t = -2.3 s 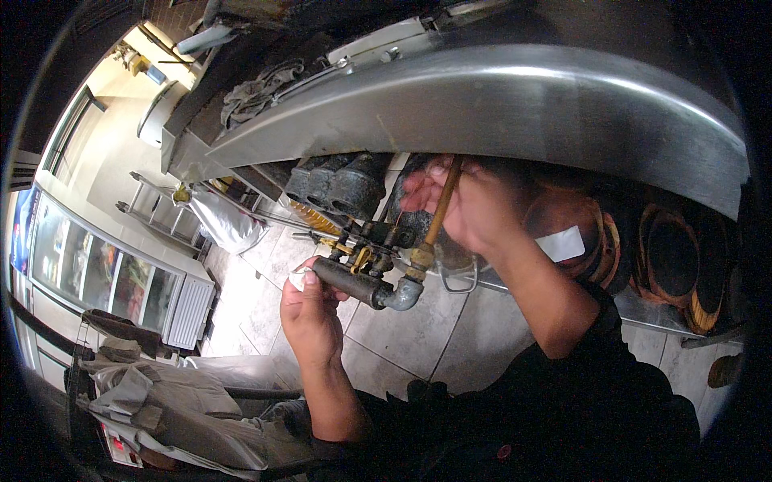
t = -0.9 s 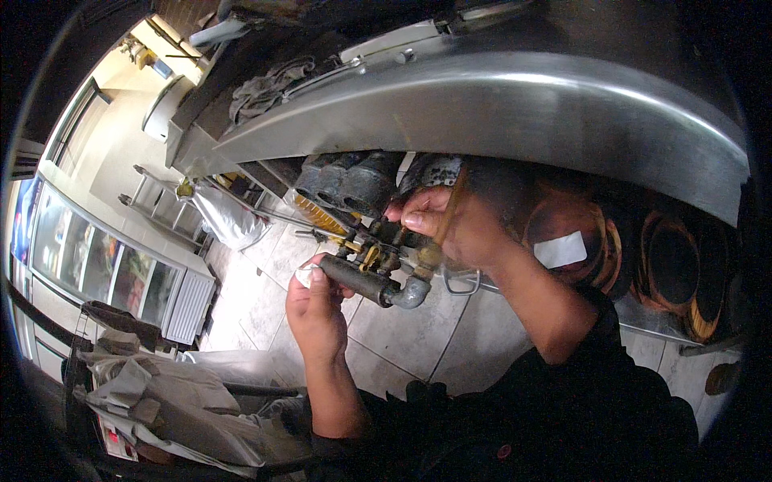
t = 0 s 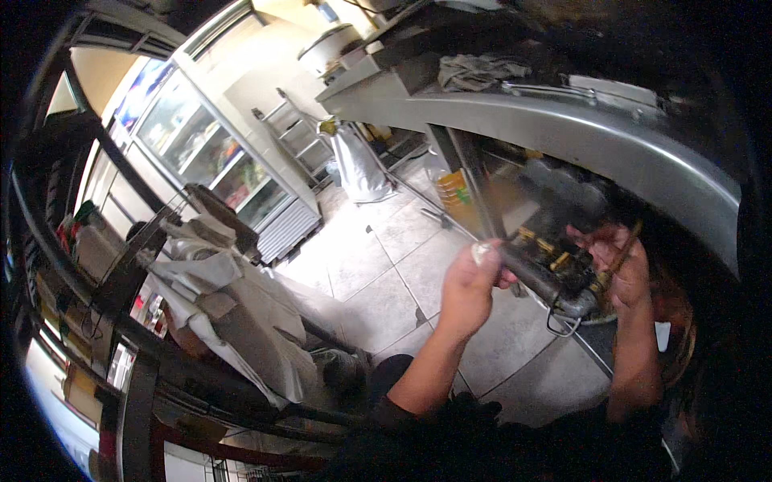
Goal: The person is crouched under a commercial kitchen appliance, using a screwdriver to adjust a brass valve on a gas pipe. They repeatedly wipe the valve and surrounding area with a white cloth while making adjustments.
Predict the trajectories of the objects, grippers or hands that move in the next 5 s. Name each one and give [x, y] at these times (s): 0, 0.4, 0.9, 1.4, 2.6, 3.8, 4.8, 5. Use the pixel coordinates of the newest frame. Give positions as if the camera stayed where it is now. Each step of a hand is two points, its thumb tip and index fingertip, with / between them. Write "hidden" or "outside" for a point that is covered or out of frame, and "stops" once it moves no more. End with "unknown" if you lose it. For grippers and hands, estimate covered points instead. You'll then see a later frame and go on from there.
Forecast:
small white cloth: [480, 252] [476, 257] [476, 254] [470, 257] [469, 255] [466, 255] [471, 259] [461, 255]
left hand: [491, 253]/[498, 245] [490, 256]/[497, 247] [488, 254]/[496, 245] [482, 254]/[489, 246] [482, 253]/[489, 246] [479, 252]/[486, 244] [487, 260]/[490, 252] [471, 260]/[474, 251]
right hand: [594, 246]/[589, 234] [589, 243]/[587, 234] [591, 243]/[589, 234] [584, 243]/[576, 235] [592, 241]/[585, 232] [614, 225]/[608, 226] [552, 277]/[531, 264] [556, 277]/[530, 268]

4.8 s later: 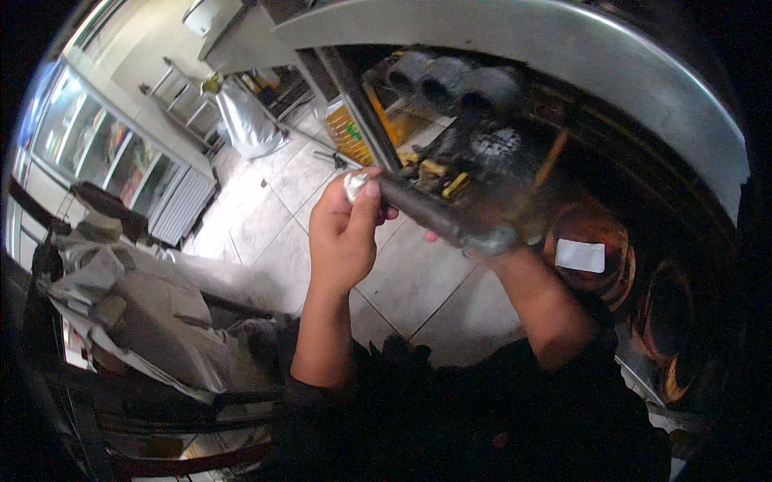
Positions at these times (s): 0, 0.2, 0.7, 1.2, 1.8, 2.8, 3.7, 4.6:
small white cloth: [355, 184] [345, 183] [397, 216] [401, 217] [405, 220] [366, 193] [358, 184] [356, 184]
left hand: [373, 183]/[379, 174] [357, 186]/[362, 177] [411, 217]/[405, 198] [409, 220]/[402, 214] [402, 227]/[391, 227] [377, 189]/[395, 200] [367, 181]/[384, 187] [362, 178]/[378, 181]
right hand: [463, 197]/[435, 184] [467, 196]/[433, 189] [480, 197]/[457, 178] [444, 202]/[444, 180] [456, 206]/[440, 184] [449, 206]/[442, 188] [537, 121]/[526, 118] [544, 117]/[530, 119]

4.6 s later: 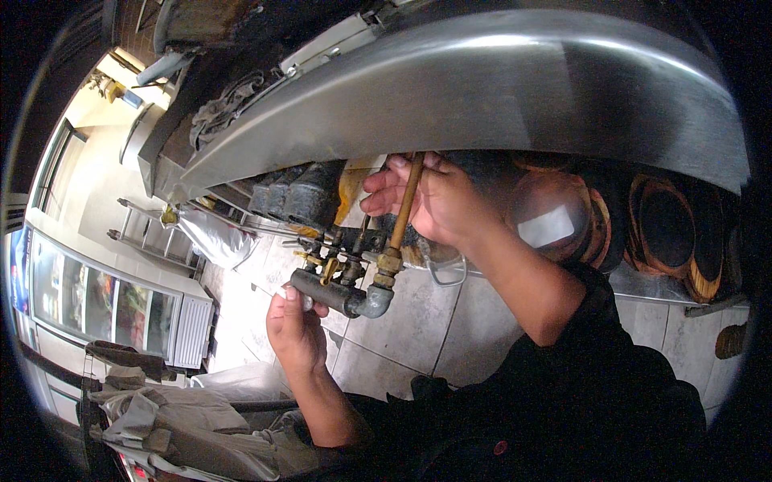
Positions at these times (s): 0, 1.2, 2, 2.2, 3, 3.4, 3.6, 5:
left hand: [287, 287]/[303, 282] [288, 287]/[303, 282] [288, 287]/[303, 280] [288, 287]/[302, 281] [287, 285]/[304, 280] [289, 286]/[305, 279] [290, 286]/[306, 279] [344, 295]/[331, 287]
right hand: [405, 157]/[394, 166] [370, 220]/[364, 218] [372, 213]/[362, 216] [367, 219]/[361, 220] [386, 207]/[375, 203] [394, 193]/[383, 192] [419, 159]/[403, 156] [378, 250]/[357, 243]

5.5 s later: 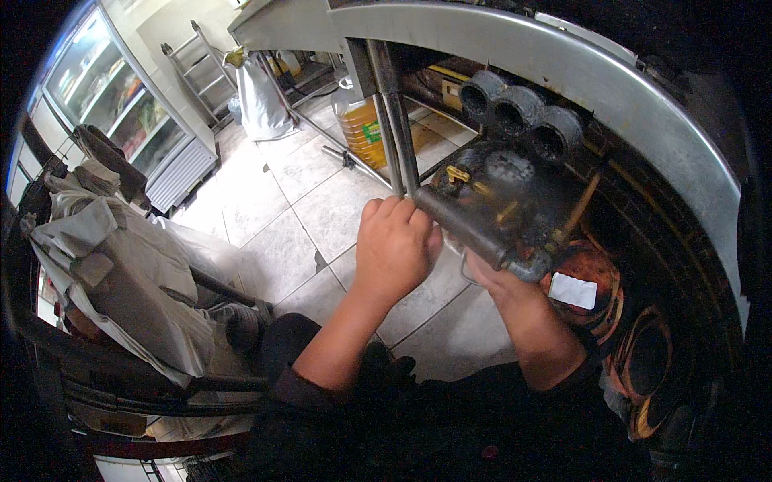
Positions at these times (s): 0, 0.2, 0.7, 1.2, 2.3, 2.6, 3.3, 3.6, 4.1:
small white cloth: hidden [420, 222] [399, 196] [387, 186] [385, 184] [387, 180] hidden hidden hidden
thin metal screwdriver: hidden hidden hidden hidden [513, 197] [511, 176] hidden hidden hidden
left hand: [428, 234]/[421, 228] [407, 232]/[400, 228] [416, 199]/[422, 194] [405, 187]/[411, 184] [401, 185]/[405, 179] [402, 182]/[405, 172] [548, 215]/[544, 197] [541, 225]/[540, 205] [558, 210]/[557, 196]
right hand: [473, 217]/[465, 200] [506, 219]/[483, 200] [485, 212]/[482, 191] [579, 166]/[566, 156] [567, 166]/[558, 165] [564, 163]/[554, 157] [565, 163]/[555, 157] [569, 162]/[552, 157] [564, 162]/[547, 152]

